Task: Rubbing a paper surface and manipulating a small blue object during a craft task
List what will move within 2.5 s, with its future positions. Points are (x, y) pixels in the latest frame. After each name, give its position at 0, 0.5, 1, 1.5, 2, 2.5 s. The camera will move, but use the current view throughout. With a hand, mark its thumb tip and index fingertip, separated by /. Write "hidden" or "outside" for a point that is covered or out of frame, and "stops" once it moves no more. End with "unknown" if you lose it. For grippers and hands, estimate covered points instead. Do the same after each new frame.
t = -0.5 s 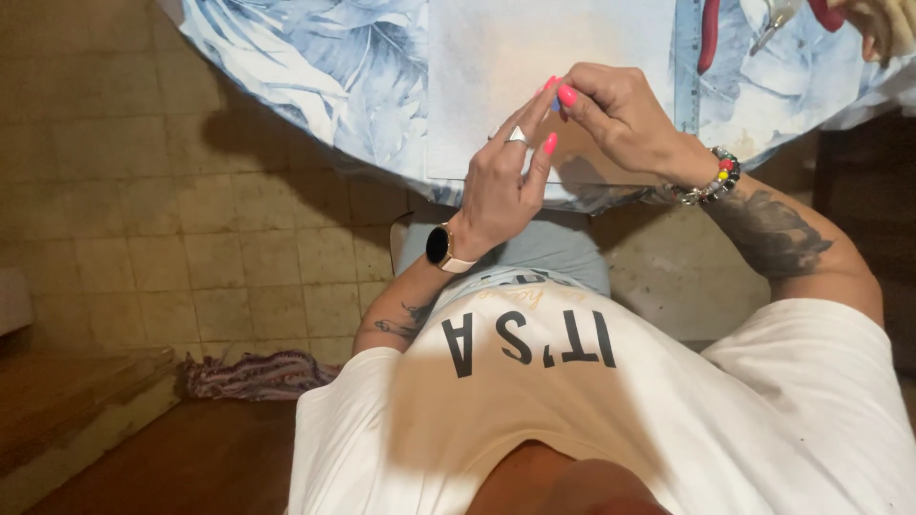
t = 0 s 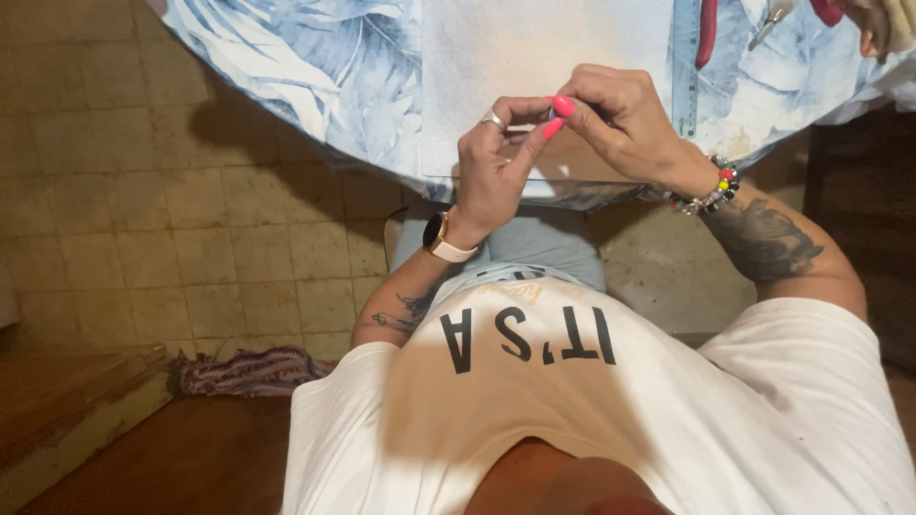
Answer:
left hand: (550, 125)/(548, 107) (542, 126)/(553, 88) (540, 134)/(545, 99) (531, 148)/(529, 117) (539, 167)/(528, 129) (536, 130)/(548, 86)
right hand: (554, 105)/(553, 121) (562, 104)/(552, 122) (553, 107)/(551, 122) (536, 57)/(548, 52) (553, 109)/(574, 109) (558, 98)/(554, 111)

